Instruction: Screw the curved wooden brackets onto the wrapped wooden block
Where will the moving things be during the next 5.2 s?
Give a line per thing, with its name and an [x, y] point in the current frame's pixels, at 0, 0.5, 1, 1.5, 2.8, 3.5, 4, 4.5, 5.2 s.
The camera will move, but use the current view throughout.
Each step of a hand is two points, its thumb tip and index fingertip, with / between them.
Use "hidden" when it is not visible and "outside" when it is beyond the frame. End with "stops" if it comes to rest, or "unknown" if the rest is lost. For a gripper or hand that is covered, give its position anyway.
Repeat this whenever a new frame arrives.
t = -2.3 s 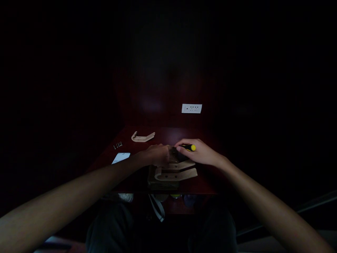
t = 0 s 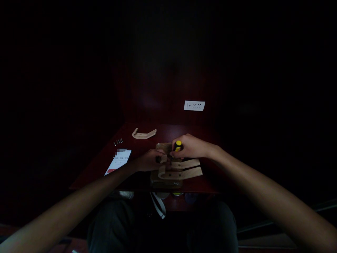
left hand: [168, 168]/[169, 165] [165, 154]/[168, 157] unknown

